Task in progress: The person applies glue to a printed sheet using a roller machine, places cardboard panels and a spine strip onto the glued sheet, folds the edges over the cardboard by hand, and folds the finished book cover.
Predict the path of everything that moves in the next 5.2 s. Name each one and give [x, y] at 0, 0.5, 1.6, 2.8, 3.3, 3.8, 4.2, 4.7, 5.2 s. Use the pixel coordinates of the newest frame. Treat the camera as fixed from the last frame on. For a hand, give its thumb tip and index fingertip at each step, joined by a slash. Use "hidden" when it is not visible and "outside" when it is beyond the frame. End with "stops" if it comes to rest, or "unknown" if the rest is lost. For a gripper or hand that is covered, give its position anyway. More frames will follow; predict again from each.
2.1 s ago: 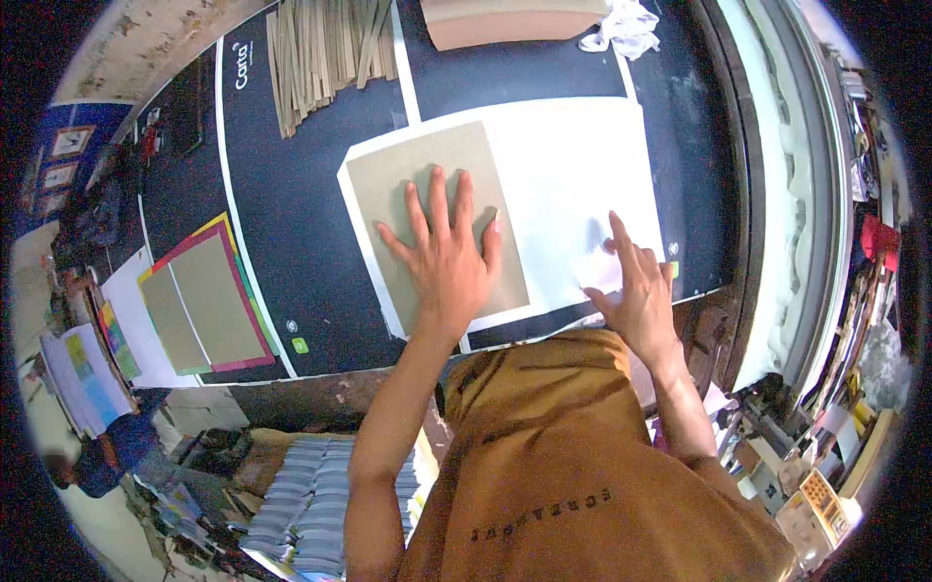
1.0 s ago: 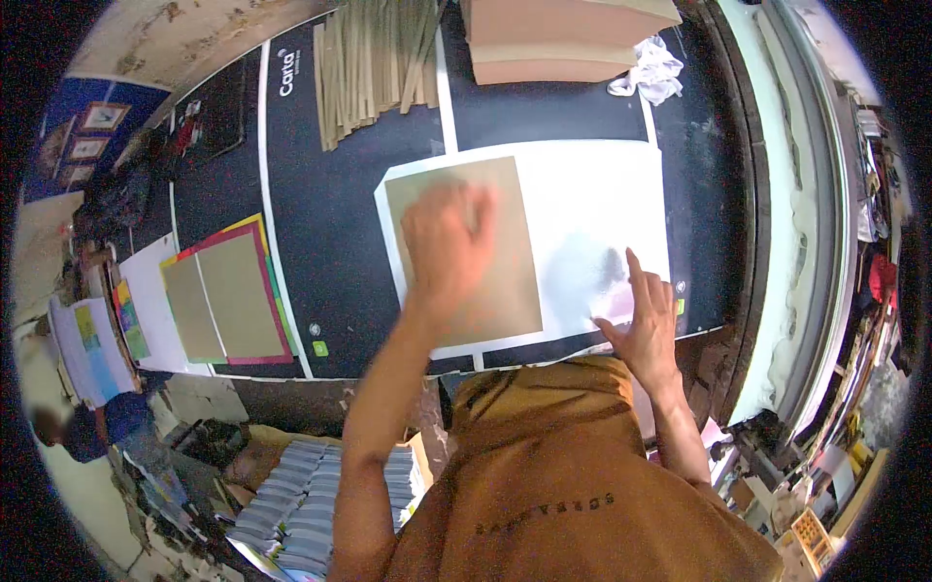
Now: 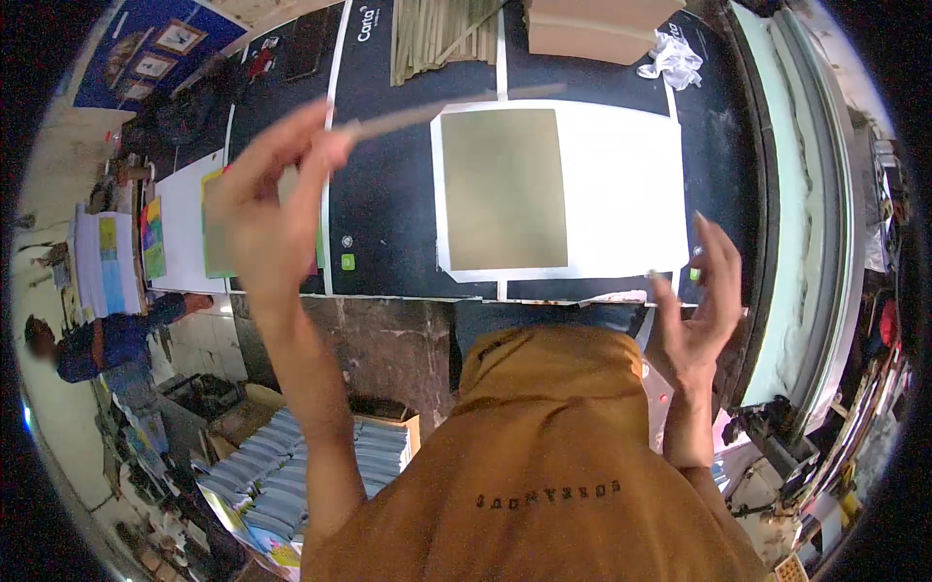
narrow cardboard spine strip: [444, 108] [578, 261] [567, 190] stops
left hand: [340, 139]/[331, 118] [549, 187]/[543, 166] [576, 195]/[571, 140] stops
right hand: [651, 278]/[690, 224] [604, 338]/[599, 338] [578, 240]/[573, 250] [571, 308]/[577, 289] [573, 305]/[580, 285] [574, 306]/[580, 286] [574, 306]/[580, 287] [601, 313]/[606, 298] [620, 312]/[626, 300]

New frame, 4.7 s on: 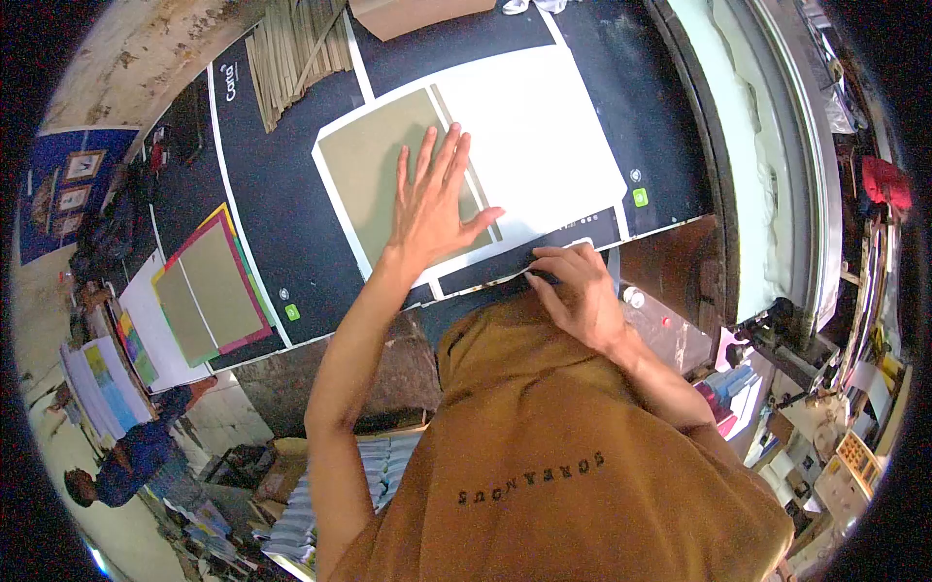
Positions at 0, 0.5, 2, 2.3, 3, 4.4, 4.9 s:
grey-brown cardboard panel: hidden hidden hidden hidden [588, 161] [527, 143] [527, 141]
right hand: [539, 282]/[538, 265] [560, 275]/[562, 260] unknown

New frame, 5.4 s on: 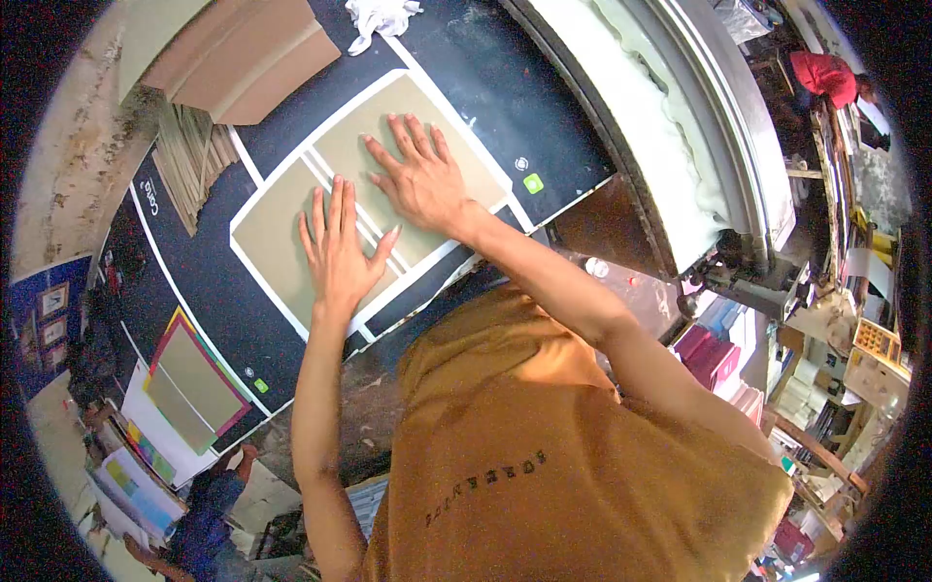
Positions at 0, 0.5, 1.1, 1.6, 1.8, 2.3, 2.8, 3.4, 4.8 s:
left hand: [391, 232]/[347, 182] [394, 244]/[339, 189] [399, 249]/[342, 189] [400, 251]/[341, 192] [399, 251]/[341, 191] [373, 223]/[322, 173] [372, 222]/[323, 173] [394, 244]/[336, 186] [397, 247]/[337, 188]

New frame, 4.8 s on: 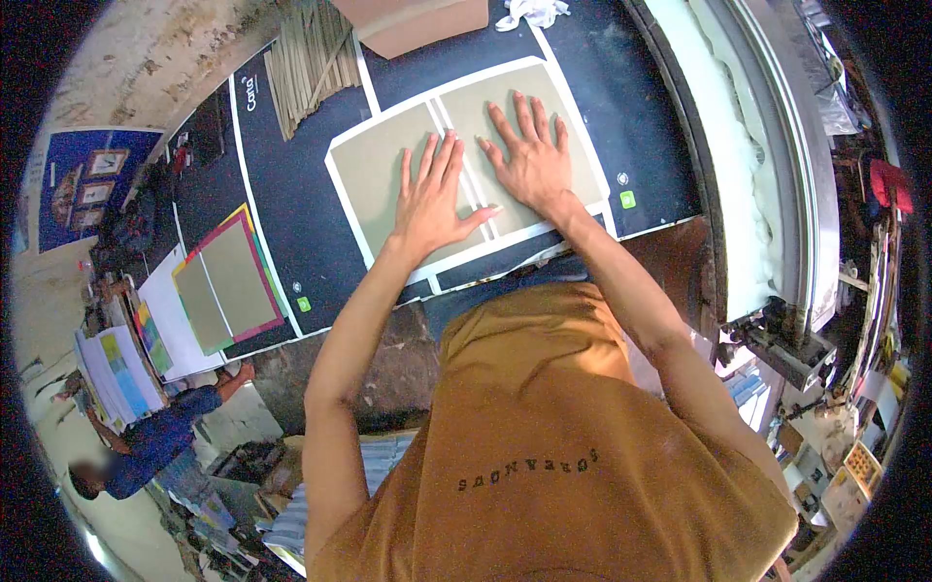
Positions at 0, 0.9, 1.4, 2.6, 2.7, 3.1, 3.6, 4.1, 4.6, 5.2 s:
left hand: [494, 213]/[457, 141] [487, 208]/[443, 122] [494, 219]/[448, 130] unknown
right hand: [487, 145]/[494, 104] [468, 133]/[455, 103] [467, 133]/[455, 103] [483, 147]/[479, 107] [482, 147]/[478, 108] [484, 148]/[482, 107] [486, 127]/[496, 81] [486, 96]/[494, 77] [495, 81]/[481, 71] [529, 74]/[520, 66]

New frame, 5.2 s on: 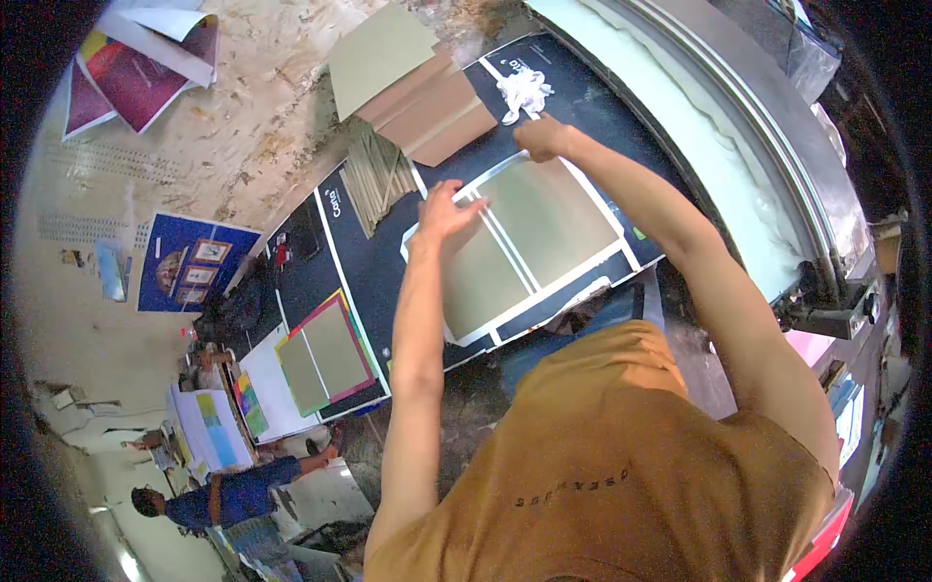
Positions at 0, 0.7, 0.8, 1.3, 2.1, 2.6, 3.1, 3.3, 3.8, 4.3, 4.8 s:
left hand: [480, 206]/[457, 188] [474, 219]/[457, 205] [473, 219]/[458, 208] [475, 217]/[461, 191] [477, 218]/[460, 195] [465, 237]/[432, 224] [493, 213]/[463, 187] [493, 216]/[471, 189] [481, 220]/[461, 195] [442, 244]/[411, 237] [502, 296]/[492, 277]
right hand: [537, 154]/[529, 149] [506, 191]/[516, 150] [497, 195]/[508, 155] [483, 207]/[477, 179] [479, 211]/[473, 181] [492, 201]/[492, 165] [519, 184]/[521, 149] [510, 188]/[513, 150] [507, 189]/[513, 152] [511, 184]/[523, 147] [564, 282]/[526, 243]

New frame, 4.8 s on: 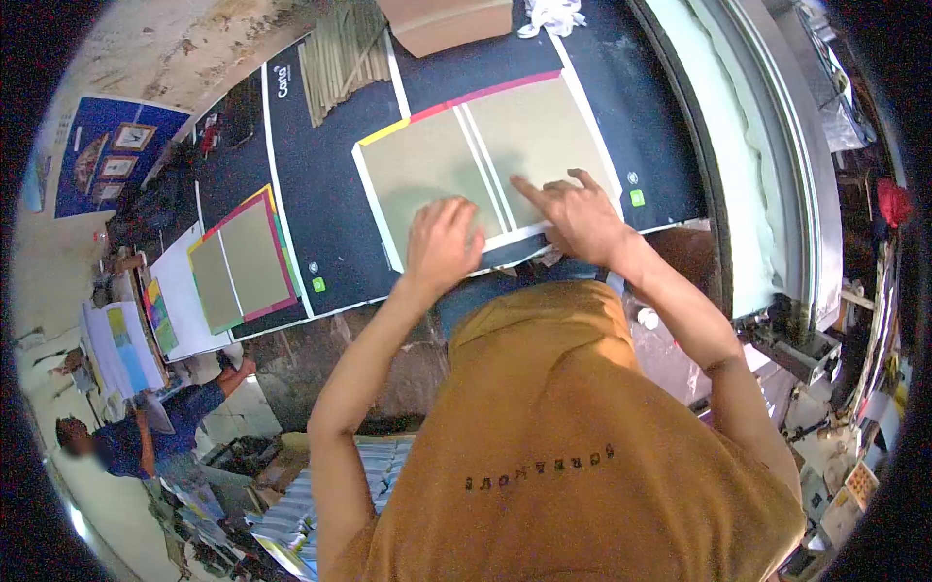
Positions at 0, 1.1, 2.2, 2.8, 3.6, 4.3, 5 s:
left hand: [472, 226]/[465, 202] [500, 254]/[498, 219] [493, 252]/[481, 211] [560, 196]/[549, 166] [487, 222]/[456, 177] [464, 209]/[452, 181] [501, 187]/[458, 157]
right hand: [549, 229]/[518, 173] [534, 238]/[496, 184] [595, 221]/[579, 166] [561, 194]/[563, 156] [529, 174]/[544, 136] [491, 179]/[502, 139] [508, 170]/[507, 138]

